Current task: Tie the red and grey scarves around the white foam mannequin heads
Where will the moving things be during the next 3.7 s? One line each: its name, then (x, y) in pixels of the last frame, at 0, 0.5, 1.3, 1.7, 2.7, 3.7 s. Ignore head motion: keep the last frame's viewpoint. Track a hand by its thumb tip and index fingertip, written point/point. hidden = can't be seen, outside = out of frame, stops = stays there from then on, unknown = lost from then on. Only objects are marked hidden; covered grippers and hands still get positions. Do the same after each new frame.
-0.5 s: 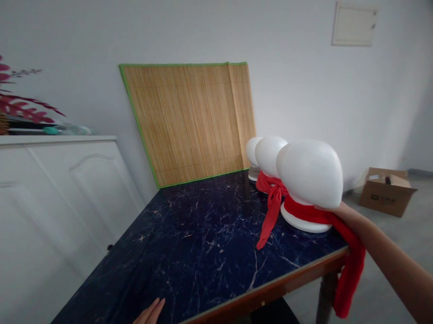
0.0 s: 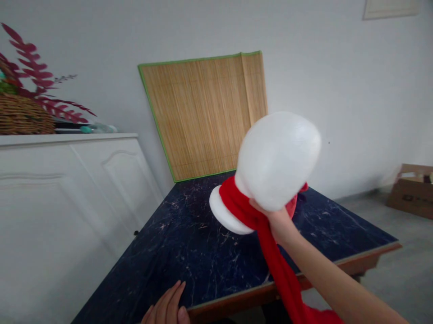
white foam mannequin head: (273, 167) (219, 189) (221, 186) stops
dark red scarf: (264, 229) (245, 235) (242, 231) (236, 237) (203, 234) (226, 238)
right hand: (251, 199)/(255, 183) (225, 216)/(232, 193) (246, 203)/(249, 208) (247, 200)/(247, 197) (269, 203)/(263, 204) (265, 238)/(265, 245)

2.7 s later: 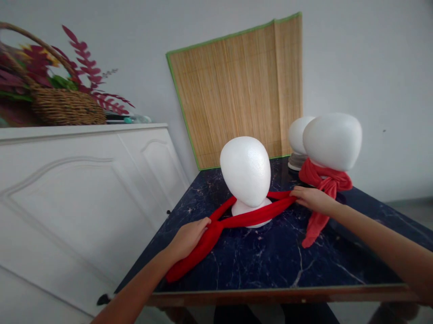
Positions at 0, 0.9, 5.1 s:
dark red scarf: (227, 222) (247, 230) (215, 199)
left hand: (208, 227)/(211, 229) (208, 218)/(208, 221) unknown
right hand: (298, 200)/(290, 199) (293, 237)/(291, 244) (253, 185)/(250, 181)

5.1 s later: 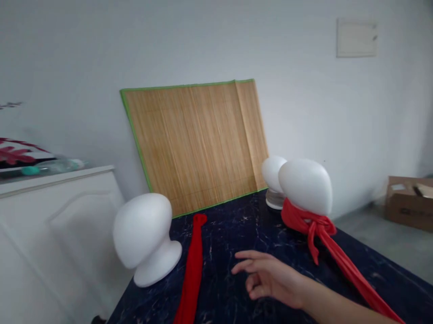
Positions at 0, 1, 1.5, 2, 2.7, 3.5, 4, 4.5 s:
white foam mannequin head: (306, 192) (290, 190) (289, 190) (283, 196) (267, 238) stops
coral red sheer scarf: (317, 229) (312, 232) (306, 232) (306, 245) outside (275, 303) (245, 310) (253, 291)
right hand: (246, 266)/(240, 254) (302, 213)/(307, 198) (293, 213)/(297, 206) (305, 221)/(299, 219) (280, 314)/(275, 274) (292, 265)/(299, 272) (290, 257)/(289, 260) (294, 250)/(298, 254)

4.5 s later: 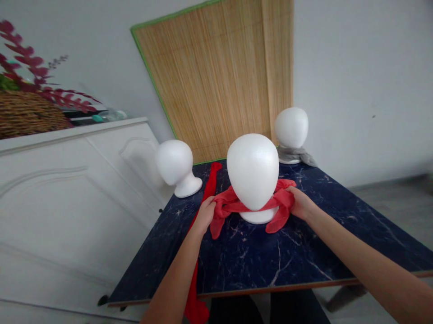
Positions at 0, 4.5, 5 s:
coral red sheer scarf: (240, 206) (204, 230) (204, 230)
grey sheer scarf: (296, 156) (284, 155) (288, 157)
right hand: (280, 190)/(282, 193) (281, 152)/(295, 146) (290, 156)/(298, 149)

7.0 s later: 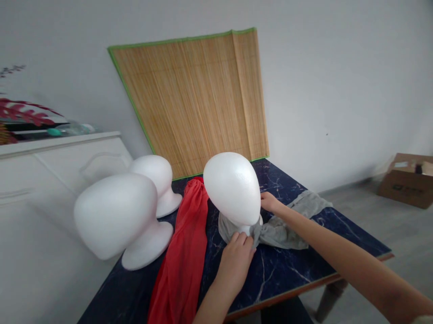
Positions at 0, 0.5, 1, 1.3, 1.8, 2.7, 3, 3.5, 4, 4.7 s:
grey sheer scarf: (272, 233) (270, 234) (264, 240) (262, 237) (261, 242) (257, 236) (257, 229) (256, 229) (252, 254) (255, 235)
left hand: (251, 249)/(252, 247) (252, 241)/(255, 240) (247, 258)/(249, 260) (245, 247)/(248, 249) (249, 255)/(253, 256) (244, 243)/(248, 241) (244, 248)/(249, 242) (227, 237)/(232, 235) (223, 244)/(237, 229) (213, 236)/(219, 235)
right hand: (253, 204)/(256, 206) (251, 218)/(263, 222) (252, 191)/(254, 196) (258, 203)/(263, 209) (261, 223)/(258, 227) (265, 229)/(257, 226) (267, 217)/(267, 218) (268, 221)/(271, 224) (256, 245)/(253, 232) (289, 223)/(283, 212)

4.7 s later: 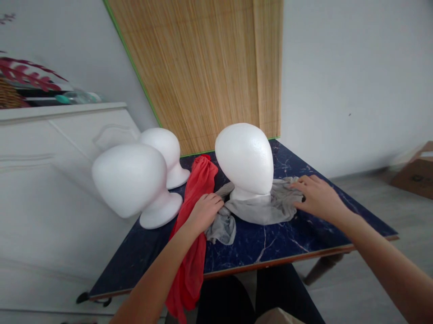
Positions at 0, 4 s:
left hand: (219, 207)/(224, 207) (255, 184)/(249, 169)
right hand: (293, 201)/(289, 190) (270, 116)/(254, 145)

